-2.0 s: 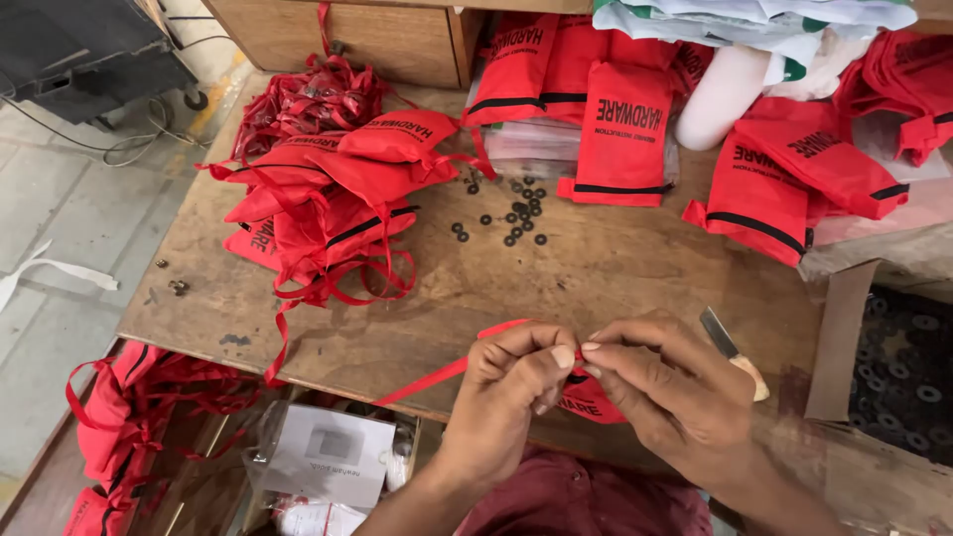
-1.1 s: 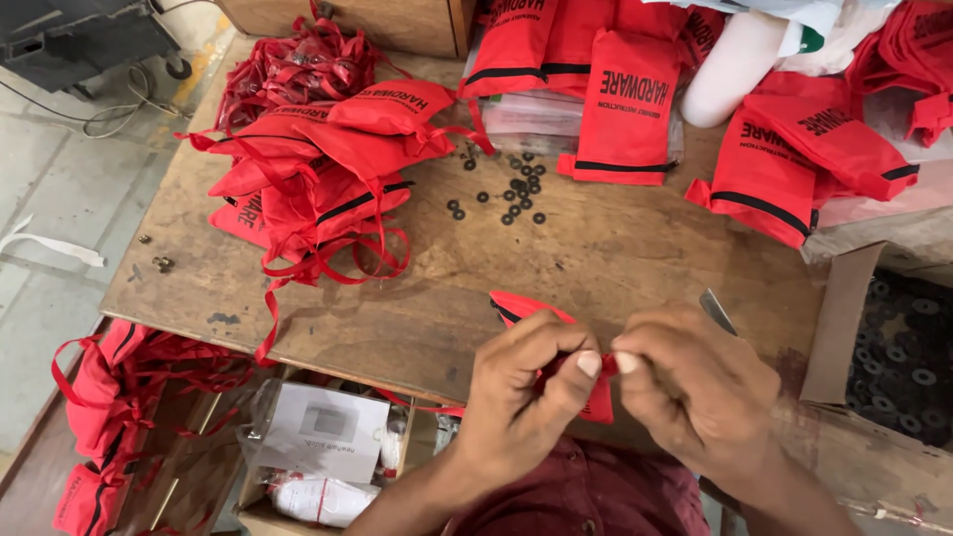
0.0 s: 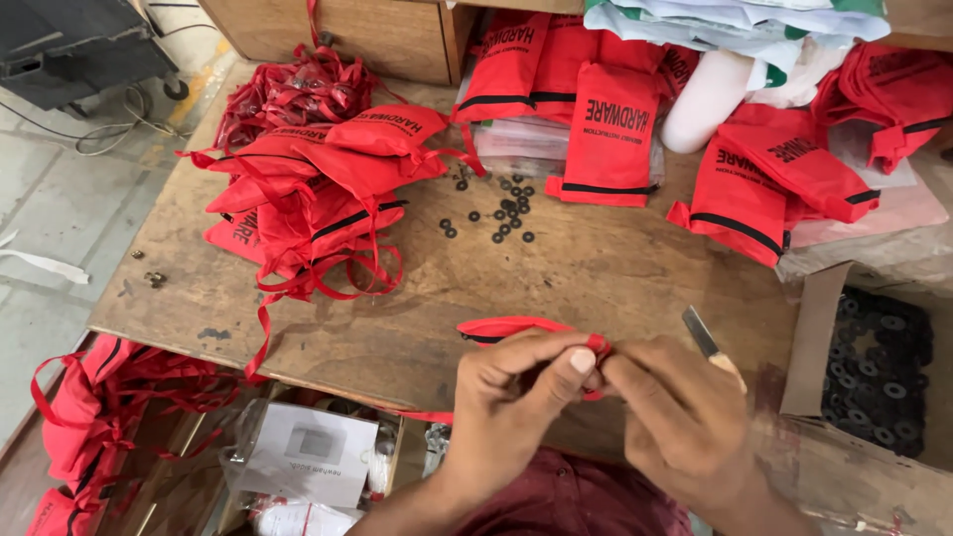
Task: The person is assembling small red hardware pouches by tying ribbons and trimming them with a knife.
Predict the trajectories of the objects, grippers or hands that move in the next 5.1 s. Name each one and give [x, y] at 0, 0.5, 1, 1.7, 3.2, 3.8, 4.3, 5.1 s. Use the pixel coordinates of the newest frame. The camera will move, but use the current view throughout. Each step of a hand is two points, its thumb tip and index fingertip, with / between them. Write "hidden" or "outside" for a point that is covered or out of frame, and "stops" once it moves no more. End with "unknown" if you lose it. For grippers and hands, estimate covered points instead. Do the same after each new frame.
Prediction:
red hardware pouch: [529, 339] [545, 375] [556, 357] [550, 331] [571, 374] [545, 351] [580, 231] [596, 239]
long red ribbon: [429, 415] [434, 425] [433, 423] [443, 415] [437, 411] [426, 417] [553, 399] [618, 406]
left hand: [572, 354]/[587, 343] [596, 378]/[598, 365] [591, 361]/[587, 353] [599, 367]/[590, 346] [597, 355]/[603, 349] [616, 410]/[612, 392] [539, 437]/[553, 424] [608, 475]/[624, 437]
right hand: [632, 381]/[613, 356] [619, 368]/[613, 325] [604, 385]/[602, 352] [622, 365]/[640, 345] [667, 392]/[653, 395] [616, 400]/[584, 334] [618, 303]/[576, 259] [707, 369]/[731, 355]

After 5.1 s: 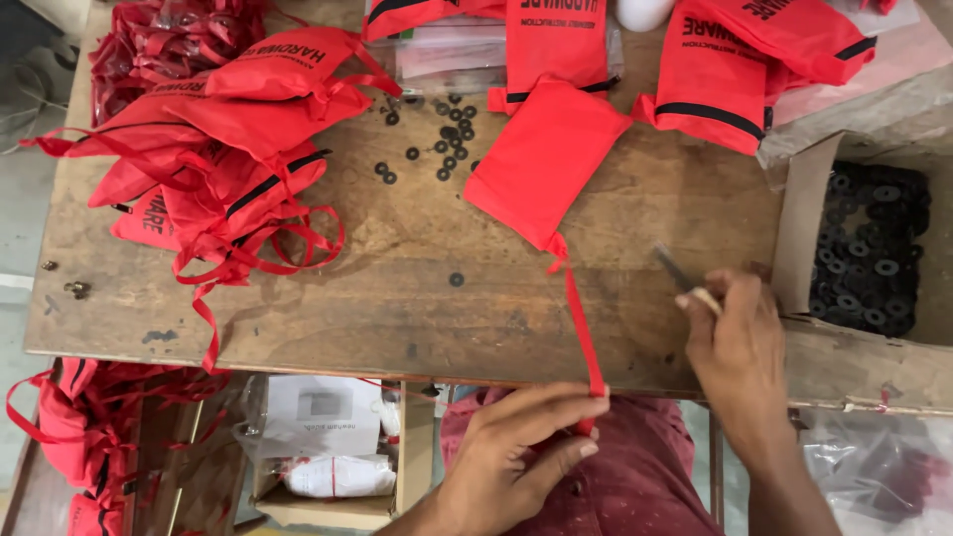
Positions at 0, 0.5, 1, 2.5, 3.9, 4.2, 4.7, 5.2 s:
red hardware pouch: [546, 161] [546, 161] [546, 161] [546, 161] [482, 154] [352, 120] [369, 134] [369, 134]
red hardware pouch: [557, 33] [557, 33] [557, 33] [557, 33] [557, 33] [557, 33] [549, 23] [566, 129]
wooden-handled knife: [692, 287] [664, 410] [635, 448] [726, 337] [677, 281] stops
long red ribbon: [593, 372] [629, 409] [668, 434] [592, 396] [434, 430] [437, 427] [440, 433] [424, 416]
left hand: [589, 448]/[601, 408] [634, 447]/[647, 366] [642, 507]/[644, 345] [577, 399]/[563, 368] outside/[563, 480] outside/[569, 479] [525, 518]/[573, 473] [559, 475]/[579, 443]
right hand: [693, 298]/[718, 280] [677, 394]/[681, 375] [660, 425]/[666, 422] [734, 357]/[732, 337] [430, 76]/[430, 65] [320, 194]/[246, 117] [506, 127]/[562, 0] [613, 211]/[598, 170]

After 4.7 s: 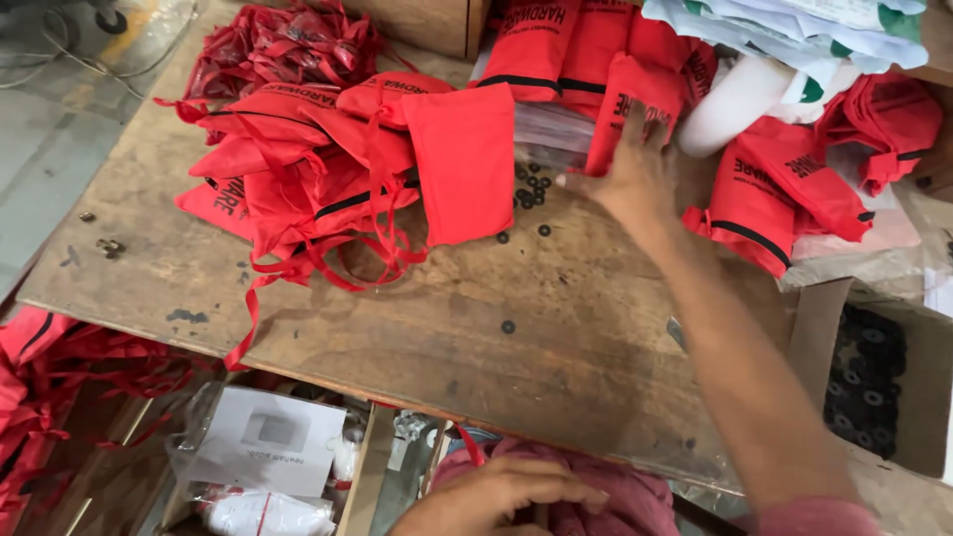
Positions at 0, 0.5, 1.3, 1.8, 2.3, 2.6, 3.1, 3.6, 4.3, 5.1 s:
red hardware pouch: [633, 113] [653, 199] [604, 293] stops
long red ribbon: [472, 445] [460, 426] [659, 408] [646, 439] [646, 440] [630, 458] [643, 469] [634, 472] stops
left hand: outside/[603, 502] [583, 504]/[610, 475] [642, 434]/[627, 400] [651, 433]/[680, 414] [634, 452]/[631, 438] [634, 427]/[631, 435] [637, 454]/[660, 428] [631, 444]/[608, 454] [626, 464]/[645, 436] [627, 424]/[596, 441]
right hand: [565, 185]/[643, 98] [669, 275]/[669, 238] [658, 417]/[638, 410] [635, 442]/[617, 432] [631, 459]/[656, 420] [637, 446]/[635, 421] [641, 449]/[630, 437] [633, 461]/[639, 438] [630, 459]/[627, 446] [633, 448]/[640, 437]

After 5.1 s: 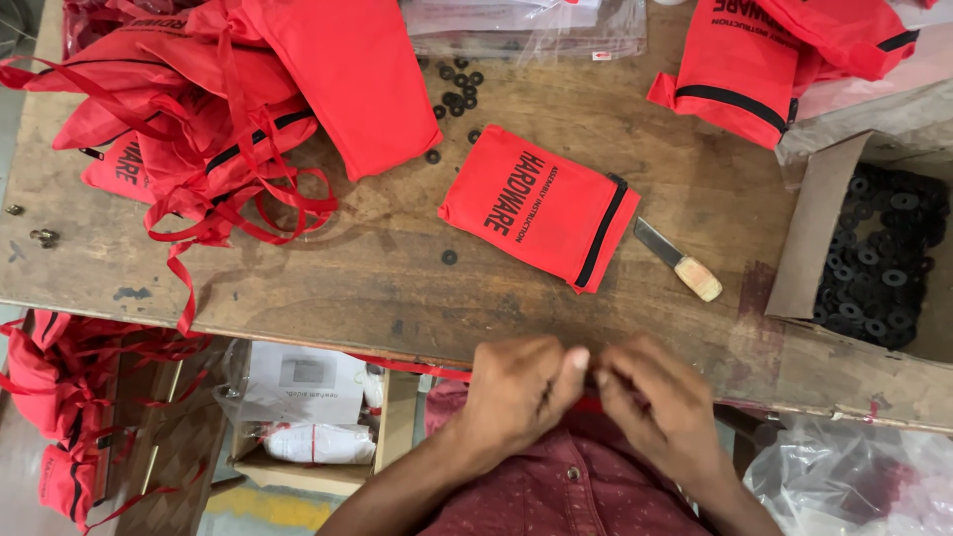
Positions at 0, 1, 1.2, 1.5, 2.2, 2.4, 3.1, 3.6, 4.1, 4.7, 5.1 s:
long red ribbon: [588, 402] [584, 353] [584, 355] stops
left hand: [583, 354]/[549, 375] [569, 300]/[561, 283] [571, 301]/[554, 284] [569, 298]/[535, 292] [576, 325]/[576, 293] [576, 322]/[575, 294] [580, 322]/[579, 296] [572, 304]/[559, 291] [570, 296]/[537, 299] [562, 314]/[568, 287] [573, 328]/[573, 294]
right hand: [598, 376]/[604, 364] [612, 279]/[600, 273] [612, 284]/[600, 276] [611, 285]/[598, 280] [618, 285]/[606, 281] [619, 285]/[606, 281] [616, 286]/[605, 282] [612, 291]/[602, 282] stops

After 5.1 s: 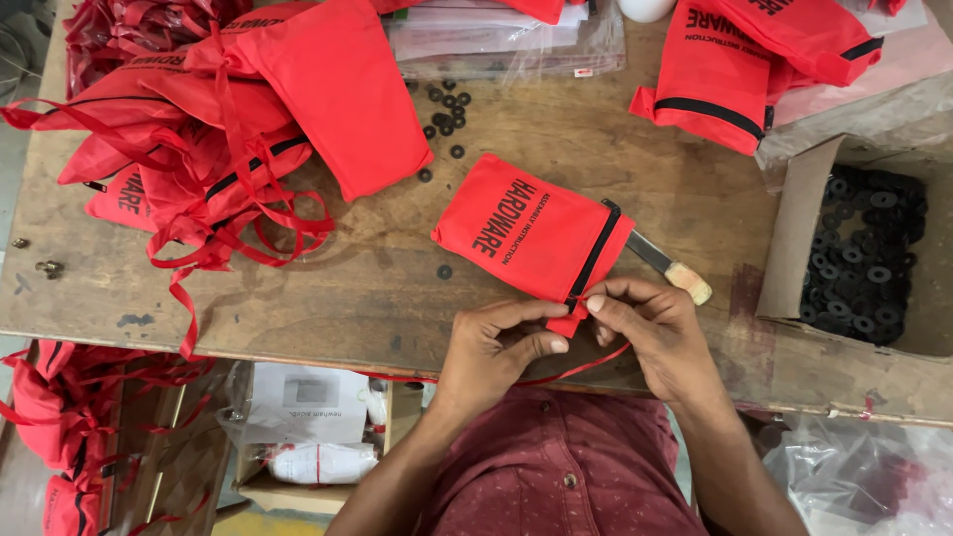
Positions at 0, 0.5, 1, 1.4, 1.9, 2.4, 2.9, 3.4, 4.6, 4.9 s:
long red ribbon: [584, 366] [584, 365] [584, 366] [583, 365] [584, 365] [585, 365] [578, 386] [571, 398] stops
right hand: [599, 304]/[587, 295] [599, 303]/[587, 296] [598, 303]/[586, 296] [598, 303]/[586, 296] [597, 303]/[586, 296] [598, 303]/[586, 296] [605, 331]/[599, 316] [602, 346]/[602, 331] stops

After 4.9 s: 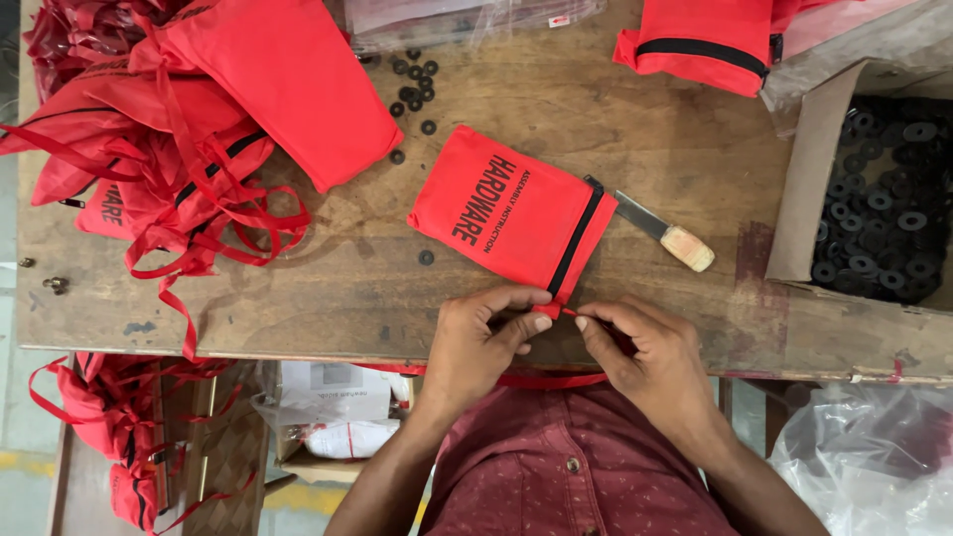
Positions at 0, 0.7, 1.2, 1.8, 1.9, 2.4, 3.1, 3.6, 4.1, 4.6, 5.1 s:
wooden-handled knife: [664, 232] [664, 232] [664, 232] [632, 348] [627, 352] [610, 337] [605, 329] [611, 332] [653, 259] stops
long red ribbon: [557, 381] [564, 347] [542, 389] [485, 322] [488, 321] [492, 317] [514, 321] [517, 310] [518, 306] [519, 320] [578, 363]
left hand: [544, 319]/[546, 293] [564, 373]/[524, 299] [565, 404]/[576, 398] [509, 321]/[502, 301] [510, 321]/[504, 305] [510, 319]/[505, 310] [526, 327]/[528, 300] [529, 321]/[526, 294] [531, 321]/[527, 291] [526, 329]/[527, 310] [537, 320]/[532, 304]
right hand: [584, 326]/[583, 311] [584, 350]/[581, 329] [602, 314]/[619, 263] [669, 352]/[654, 338] [661, 352]/[644, 340] [642, 337]/[627, 324] [633, 341]/[624, 316] [643, 343]/[633, 316] [604, 315]/[611, 297] [534, 308]/[534, 296] [696, 354]/[669, 364]

